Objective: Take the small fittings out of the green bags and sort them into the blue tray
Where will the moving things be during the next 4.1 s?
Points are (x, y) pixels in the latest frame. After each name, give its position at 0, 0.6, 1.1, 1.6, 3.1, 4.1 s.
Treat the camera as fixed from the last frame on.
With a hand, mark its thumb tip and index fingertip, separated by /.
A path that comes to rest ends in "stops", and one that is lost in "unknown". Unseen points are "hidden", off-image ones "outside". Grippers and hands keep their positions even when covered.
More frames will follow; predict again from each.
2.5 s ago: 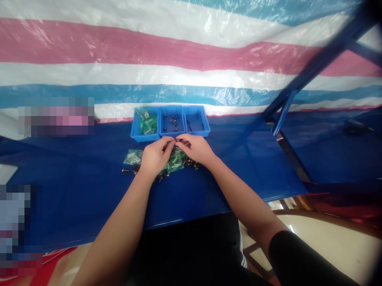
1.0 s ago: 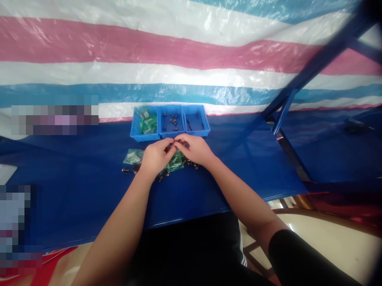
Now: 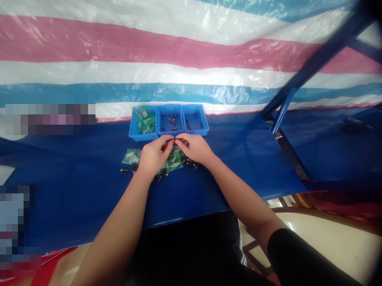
right hand: (176, 142)/(174, 141) (178, 142)/(175, 140) (176, 143)/(174, 141) (176, 143)/(173, 139) (177, 144)/(173, 141) (180, 135)/(174, 127)

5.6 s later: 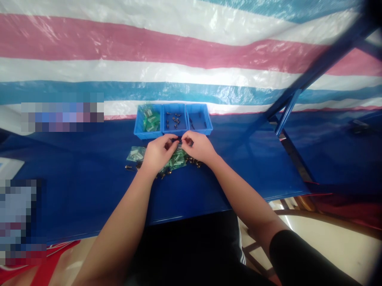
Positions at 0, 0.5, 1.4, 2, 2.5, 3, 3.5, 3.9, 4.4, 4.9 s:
right hand: (184, 143)/(183, 143) (182, 142)/(178, 139) stops

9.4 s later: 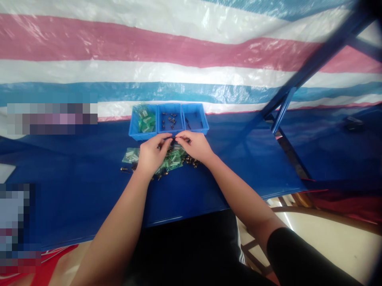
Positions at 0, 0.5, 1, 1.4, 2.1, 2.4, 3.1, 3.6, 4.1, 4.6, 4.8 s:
small black fitting: (174, 137) (173, 137) (174, 138) (173, 139) (174, 139) (189, 125) hidden hidden hidden hidden hidden
small black fitting: hidden hidden hidden hidden hidden hidden hidden hidden (187, 144) (185, 140) (178, 141)
right hand: (177, 139)/(175, 139) (177, 140)/(175, 138) (177, 139)/(175, 138) (177, 139)/(175, 140) (177, 139)/(174, 140) (190, 128)/(189, 127) (193, 128)/(192, 129) (190, 136)/(188, 138) (192, 146)/(187, 145) (188, 143)/(187, 142) (184, 144)/(181, 142)

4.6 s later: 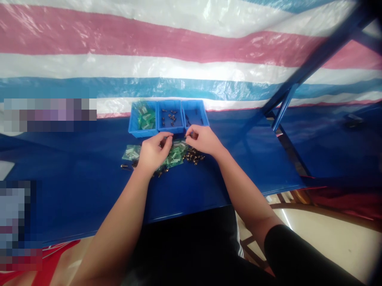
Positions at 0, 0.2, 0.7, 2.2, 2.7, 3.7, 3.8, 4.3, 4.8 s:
small black fitting: (185, 137) (178, 138) stops
right hand: (188, 140)/(187, 139) (184, 141)/(181, 139) (179, 140)/(177, 140) (179, 141)/(174, 138) stops

